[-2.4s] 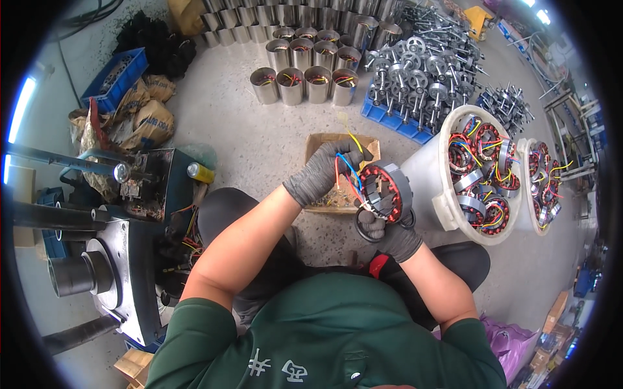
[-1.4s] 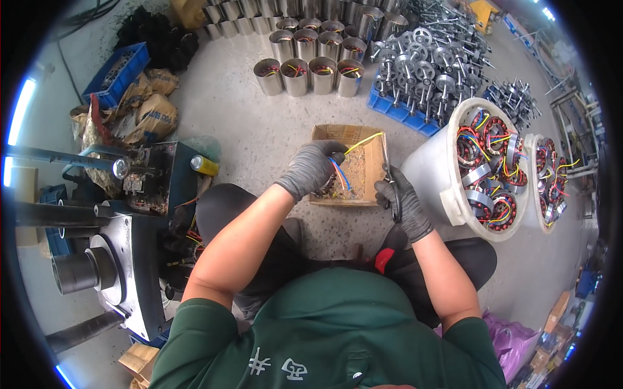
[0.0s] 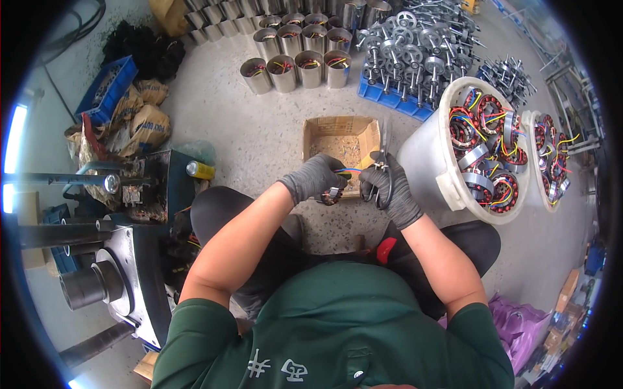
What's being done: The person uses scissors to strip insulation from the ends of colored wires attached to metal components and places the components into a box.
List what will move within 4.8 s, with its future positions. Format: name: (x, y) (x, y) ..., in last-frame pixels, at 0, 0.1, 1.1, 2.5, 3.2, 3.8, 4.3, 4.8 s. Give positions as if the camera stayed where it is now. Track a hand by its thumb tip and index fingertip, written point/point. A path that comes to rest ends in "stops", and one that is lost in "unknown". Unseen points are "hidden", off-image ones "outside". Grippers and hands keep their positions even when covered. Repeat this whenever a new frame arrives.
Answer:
black-handled scissors: (384, 165) (387, 161) (360, 177) (370, 180) (396, 161) (396, 161) (469, 157) (516, 121)
ring-shaped stator with colored wires: (330, 192) (333, 191) (332, 171) (326, 170) (201, 243) (219, 280) hidden hidden
left hand: (343, 185)/(343, 181) (347, 180)/(347, 182) (331, 148)/(331, 155) (330, 145)/(335, 141) (195, 227)/(198, 227) (222, 282)/(223, 279) (180, 187)/(177, 179) (337, 122)/(337, 127)
right hand: (364, 172)/(371, 155) (367, 170)/(372, 152) (354, 173)/(345, 177) (363, 182)/(357, 182) (388, 166)/(379, 156) (387, 171)/(385, 153) (456, 149)/(455, 137) (508, 126)/(518, 121)

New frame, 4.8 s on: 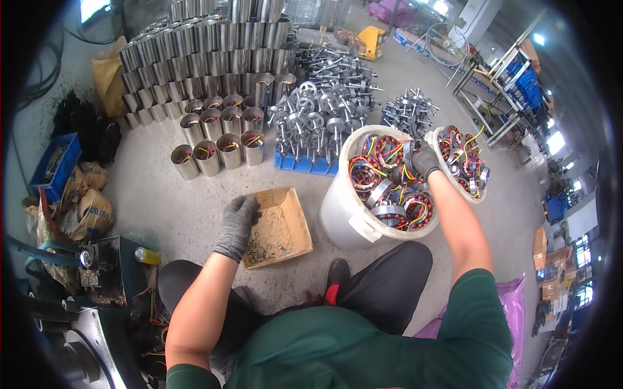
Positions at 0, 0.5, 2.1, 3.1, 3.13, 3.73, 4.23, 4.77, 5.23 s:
black-handled scissors: (417, 146) (442, 133) (325, 206) (316, 218) (314, 223) (303, 209) (304, 210) (306, 223) (292, 237)
ring-shaped stator with colored wires: (411, 156) (427, 147) (302, 225) (286, 229) (284, 230) (270, 248) (269, 258) (274, 240) (262, 242)
left hand: (256, 197)/(257, 202) (286, 218)/(282, 217) (296, 238)/(285, 218) (262, 198)/(267, 208) (264, 199)/(269, 208) (271, 233)/(275, 218) (281, 234)/(283, 231) (277, 221)/(275, 221) (271, 223)/(267, 222)
right hand: (409, 153)/(419, 145) (430, 133)/(433, 132) (308, 218)/(315, 204) (297, 217)/(296, 216) (295, 220)/(294, 219) (287, 223)/(293, 206) (290, 223)/(296, 207) (298, 220)/(293, 225) (288, 239)/(287, 248)

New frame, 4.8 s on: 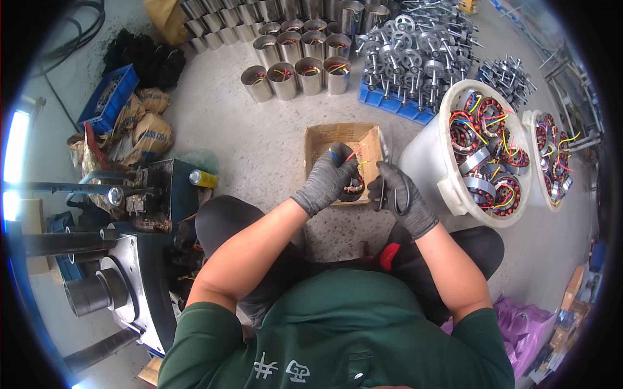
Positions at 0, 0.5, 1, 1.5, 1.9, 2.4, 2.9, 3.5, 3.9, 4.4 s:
black-handled scissors: (389, 173) (371, 186) (369, 189) (374, 188) (368, 186) (371, 190) (366, 190) (381, 175) stops
ring-shaped stator with colored wires: (349, 185) (334, 183) (335, 186) (338, 184) (332, 192) (332, 197) (324, 202) (233, 166) (193, 258) hidden
left hand: (357, 163)/(355, 162) (349, 164)/(345, 161) (350, 166)/(346, 165) (347, 165)/(344, 164) (350, 173)/(352, 172) (351, 174)/(347, 176) (348, 182)/(339, 184) (228, 152)/(226, 149) (181, 228)/(182, 226) (201, 277)/(201, 279)
right hand: (381, 167)/(374, 171) (365, 187)/(361, 197) (364, 189)/(360, 199) (366, 192)/(365, 197) (361, 192)/(357, 191) (362, 200)/(361, 194) (364, 195)/(360, 195) (376, 181)/(369, 171) (373, 178)/(367, 171) (374, 179)/(368, 184)

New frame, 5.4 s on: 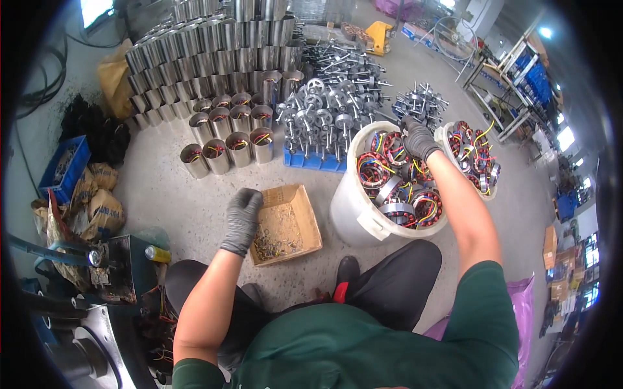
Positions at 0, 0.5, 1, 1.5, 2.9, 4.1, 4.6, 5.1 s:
black-handled scissors: (404, 126) (406, 133) (364, 163) (305, 206) (312, 216) (309, 212) (313, 213) (301, 235)
ring-shaped stator with colored wires: (397, 149) (400, 159) (340, 196) (299, 230) (274, 244) (273, 248) (285, 237) (264, 238)
left hand: (261, 193)/(262, 194) (279, 201)/(276, 194) (308, 216)/(315, 194) (304, 235)/(294, 209) (291, 223)/(283, 232) (293, 233)/(293, 238) (284, 219)/(289, 223) (270, 212)/(273, 216)
right hand: (401, 137)/(404, 123) (402, 144)/(406, 133) (348, 184)/(360, 158) (299, 220)/(310, 198) (299, 224)/(305, 207) (294, 219)/(304, 204) (299, 220)/(306, 204) (298, 232)/(295, 240)

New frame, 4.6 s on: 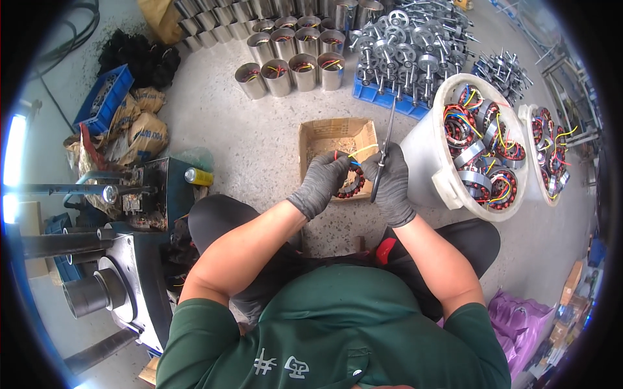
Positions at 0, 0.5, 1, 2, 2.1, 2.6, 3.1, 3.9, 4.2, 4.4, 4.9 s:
black-handled scissors: (384, 158) (365, 180) (358, 177) (368, 170) (369, 170) (362, 182) (354, 183) (375, 170) (373, 171) (371, 173) (371, 176)
ring-shaped stator with colored wires: (347, 179) (322, 175) (334, 171) (327, 180) (328, 181) (328, 176) (329, 189) (203, 163) (194, 259) (213, 298) (225, 302)
left hand: (349, 157)/(354, 163) (334, 146)/(336, 151) (337, 150)/(340, 152) (337, 165)/(336, 164) (336, 166)/(338, 160) (337, 163)/(340, 165) (339, 176)/(337, 174) (195, 165)/(199, 166) (187, 244)/(188, 246) (204, 293)/(203, 293) (229, 304)/(224, 298)
right hand: (366, 161)/(377, 144) (362, 176)/(356, 183) (354, 170)/(346, 184) (361, 176)/(359, 174) (362, 177)/(359, 176) (350, 195)/(352, 175) (349, 189)/(345, 188) (368, 172)/(362, 167) (367, 172)/(362, 173) (366, 173)/(363, 178) (366, 177)/(362, 177)

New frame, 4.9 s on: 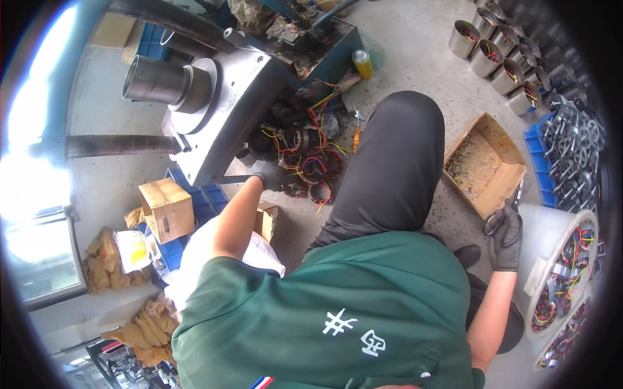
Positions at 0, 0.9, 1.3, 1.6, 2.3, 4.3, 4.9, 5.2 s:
black-handled scissors: (510, 209) (587, 245) (582, 240) (594, 247) (536, 223) (499, 212) (510, 208) (505, 210)
ring-shaped stator with colored wires: (572, 248) (572, 248) (568, 246) (583, 249) (520, 212) (503, 174) (497, 177) (492, 177)
left hand: (291, 187)/(290, 178) (542, 160)/(541, 158) (524, 183)/(525, 174) (531, 189)/(536, 177) (518, 195)/(525, 184) (511, 159)/(512, 160) (509, 168)/(508, 167) (505, 170)/(505, 169)
right hand: (509, 206)/(503, 202) (577, 249)/(586, 244) (576, 245)/(579, 241) (583, 249)/(594, 240) (527, 213)/(534, 211) (497, 204)/(491, 205) (511, 203)/(501, 204) (503, 204)/(496, 206)

